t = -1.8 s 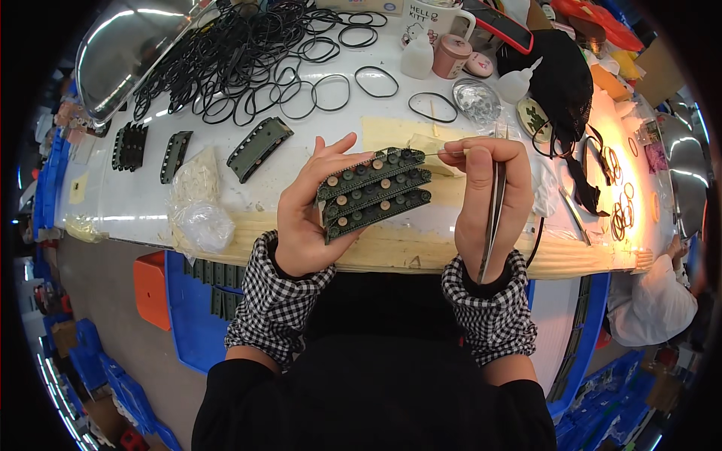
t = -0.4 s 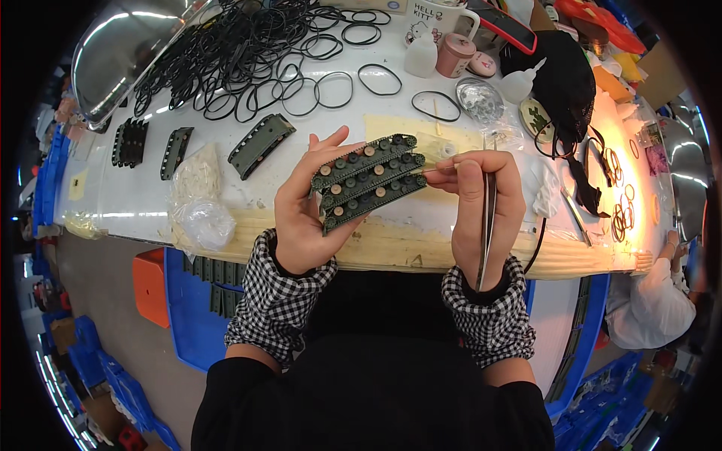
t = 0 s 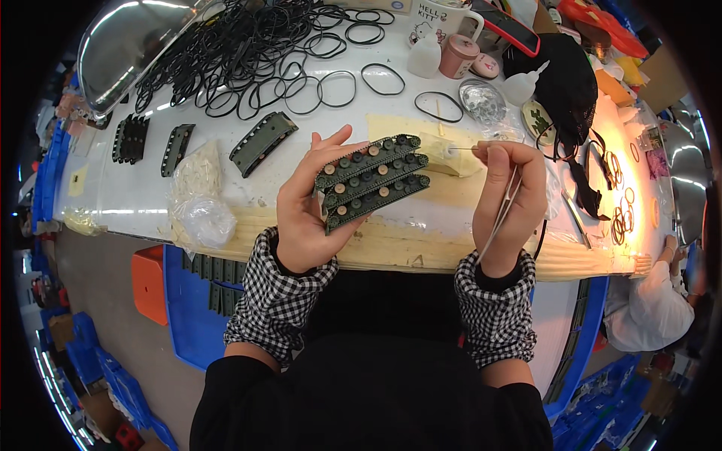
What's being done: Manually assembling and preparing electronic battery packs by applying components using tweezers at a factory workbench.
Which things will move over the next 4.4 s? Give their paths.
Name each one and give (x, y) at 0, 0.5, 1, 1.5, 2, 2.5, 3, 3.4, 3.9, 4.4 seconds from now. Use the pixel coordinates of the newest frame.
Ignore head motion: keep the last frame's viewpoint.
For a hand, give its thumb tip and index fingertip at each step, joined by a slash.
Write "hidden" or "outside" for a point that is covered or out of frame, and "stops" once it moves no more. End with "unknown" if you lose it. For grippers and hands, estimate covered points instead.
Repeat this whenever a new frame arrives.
metal tweezers: (501, 209) (490, 210) (486, 206) (502, 211) (477, 219) (487, 198) (473, 229) (479, 226) (504, 217) (454, 210)
thin glue needle: (466, 149) (438, 153) (429, 150) (473, 152) (431, 167) (467, 150) (432, 183) (436, 184) (470, 153) (402, 153)
left hand: (366, 206)/(360, 152) (373, 214)/(374, 160) (375, 215)/(375, 160) (371, 213)/(371, 157) (375, 214)/(372, 158) (372, 211)/(369, 156) (373, 209)/(369, 157) (372, 210)/(368, 158) (373, 211)/(371, 156) (378, 216)/(379, 159)
right hand: (487, 147)/(489, 152) (458, 148)/(454, 143) (457, 142)/(452, 137) (488, 152)/(493, 154) (447, 165)/(445, 157) (479, 147)/(484, 147) (442, 183)/(445, 176) (449, 177)/(452, 173) (489, 154)/(494, 152) (413, 151)/(416, 147)

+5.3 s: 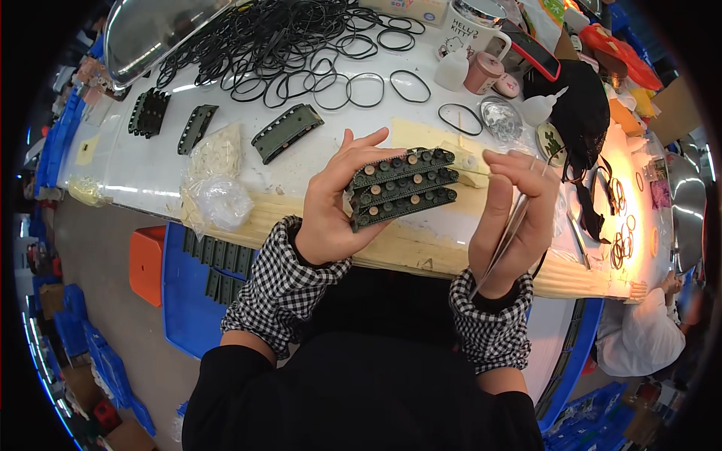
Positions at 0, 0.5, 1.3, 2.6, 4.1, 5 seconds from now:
metal tweezers: (510, 231) (472, 225) (512, 219) (490, 202) (461, 219) (506, 206)
thin glue needle: (474, 173) (428, 175) (492, 161) (479, 161) (409, 177) (485, 155)
right hand: (487, 169)/(493, 170) (435, 171)/(439, 170) (505, 164)/(511, 167) (492, 159)/(500, 159) (419, 167)/(424, 168) (502, 152)/(508, 154)

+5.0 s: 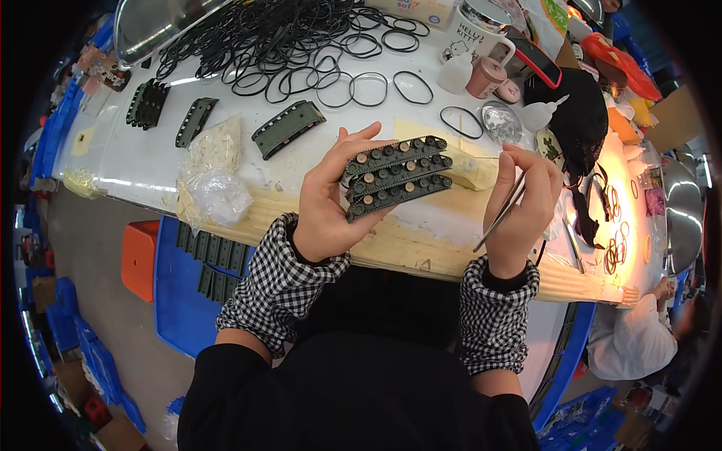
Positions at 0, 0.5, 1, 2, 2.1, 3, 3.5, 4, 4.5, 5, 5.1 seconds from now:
stack of green toy tank chassis: (397, 176) (395, 177) (394, 177) (398, 183) (397, 183) (400, 178) (378, 231) (275, 292) (204, 297) (194, 259) (195, 261)
metal tweezers: (504, 209) (474, 235) (449, 230) (470, 226) (463, 225) (509, 214) (459, 274) (332, 339) (307, 342) (335, 316) (330, 313)
thin glue needle: (485, 158) (428, 190) (402, 189) (426, 177) (419, 176) (490, 163) (479, 169) stops
left hand: (389, 202)/(389, 146) (394, 204)/(390, 144) (396, 202)/(390, 145) (399, 208)/(400, 154) (398, 208)/(399, 155) (390, 206)/(390, 149) (365, 264)/(380, 194) (229, 289)/(297, 251) (200, 283)/(205, 279) (207, 267)/(185, 257) (206, 270)/(186, 259)
right hand: (502, 156)/(508, 158) (438, 183)/(443, 181) (410, 182)/(419, 179) (436, 171)/(441, 167) (429, 170)/(430, 167) (505, 164)/(512, 161) (396, 285)/(423, 192) (308, 309)/(292, 283) (281, 333)/(261, 298) (315, 307)/(302, 273) (311, 306)/(297, 272)

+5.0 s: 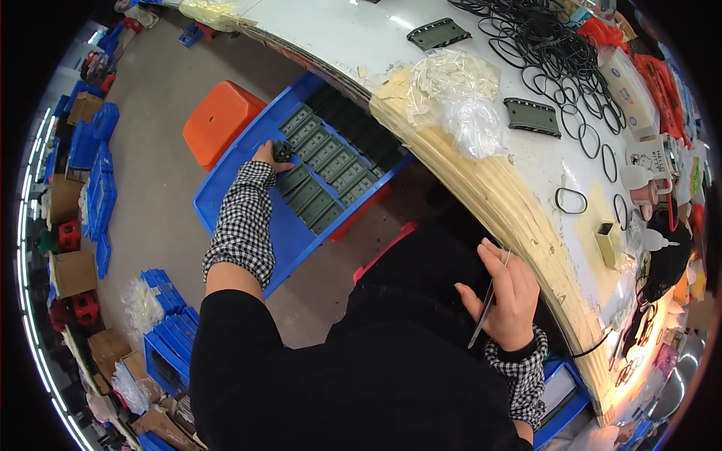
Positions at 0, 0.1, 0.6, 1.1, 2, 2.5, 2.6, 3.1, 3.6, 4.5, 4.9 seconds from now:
metal tweezers: (487, 302) (483, 297) (477, 292) (479, 292) (484, 292) (481, 289) (485, 291) (530, 308) (567, 319) (568, 308) (571, 310)
green toy tank chassis: (531, 116) (531, 116) (531, 116) (531, 116) (531, 116) (531, 116) (531, 116) (531, 116) (566, 130) (442, 25) outside
green toy tank chassis: (439, 34) (439, 34) (439, 34) (439, 34) (439, 34) (439, 34) (439, 34) (439, 34) (439, 34) (445, 35) outside
left hand: (291, 168)/(272, 145) (288, 170)/(271, 147) (280, 179)/(273, 153) (279, 175)/(271, 155) (275, 166)/(267, 144) (273, 146)/(266, 137) (266, 141)/(259, 135) (526, 124)/(528, 89) (574, 143)/(566, 102) (441, 45)/(433, 12) outside
right hand: (462, 283)/(485, 247) (457, 279)/(479, 243) (453, 274)/(472, 237) (455, 273)/(473, 236) (459, 273)/(479, 235) (455, 273)/(475, 234) (457, 271)/(477, 237) (505, 276)/(527, 266) (550, 289)/(568, 284) (550, 280)/(565, 275) (555, 279)/(570, 274)

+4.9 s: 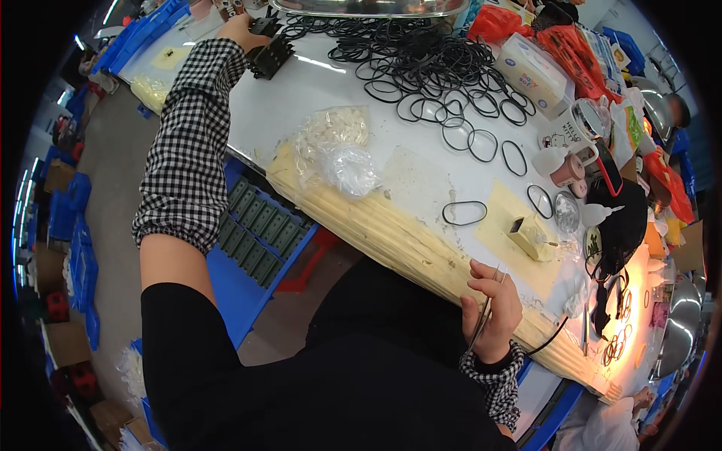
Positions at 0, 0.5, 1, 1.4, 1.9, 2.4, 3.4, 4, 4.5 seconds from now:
metal tweezers: (484, 316) (482, 309) (482, 312) (473, 287) (528, 322) (560, 313) (567, 302) (566, 302) (558, 297)
green toy tank chassis: (265, 25) (269, 31) (247, 43) (416, 222) (506, 258) (501, 230) (501, 230) (501, 229) (499, 222)
green toy tank chassis: (269, 33) (273, 39) (244, 55) (409, 241) (492, 271) (489, 244) (489, 246) (489, 246) (488, 238)
green toy tank chassis: (265, 52) (265, 52) (243, 67) (411, 264) (492, 292) (495, 266) (495, 264) (494, 263) (495, 255)
left hand: (267, 41)/(252, 21) (271, 44)/(254, 26) (256, 54)/(247, 34) (396, 268)/(448, 179) (454, 329)/(503, 250) (483, 265)/(506, 224) (486, 263)/(506, 223) (486, 263)/(505, 225) (483, 255)/(502, 215)
right hand: (457, 291)/(475, 282) (454, 285)/(472, 276) (455, 288)/(470, 279) (435, 273)/(462, 211) (489, 302)/(521, 262) (546, 274)/(575, 252) (573, 257)/(569, 254) (574, 256)/(569, 253) (574, 254)/(575, 257)

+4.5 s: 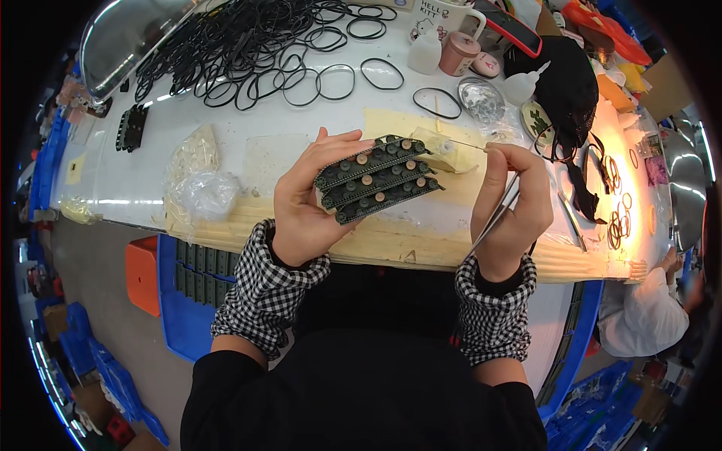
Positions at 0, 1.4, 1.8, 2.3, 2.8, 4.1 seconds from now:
metal tweezers: (498, 212) (471, 204) (488, 221) (492, 220) (500, 223) (489, 229)
thin glue needle: (470, 145) (454, 146) (442, 163) (446, 163) (461, 149) (448, 164)
left hand: (376, 204)/(367, 150) (366, 197)/(353, 141) (367, 196)/(353, 143) (367, 196)/(354, 144) (374, 199)/(361, 145) (375, 200)/(365, 148)
right hand: (494, 148)/(500, 152) (471, 146)/(476, 144) (470, 161)/(464, 159) (473, 158)/(468, 158) (488, 153)/(488, 153) (465, 160)/(470, 155)

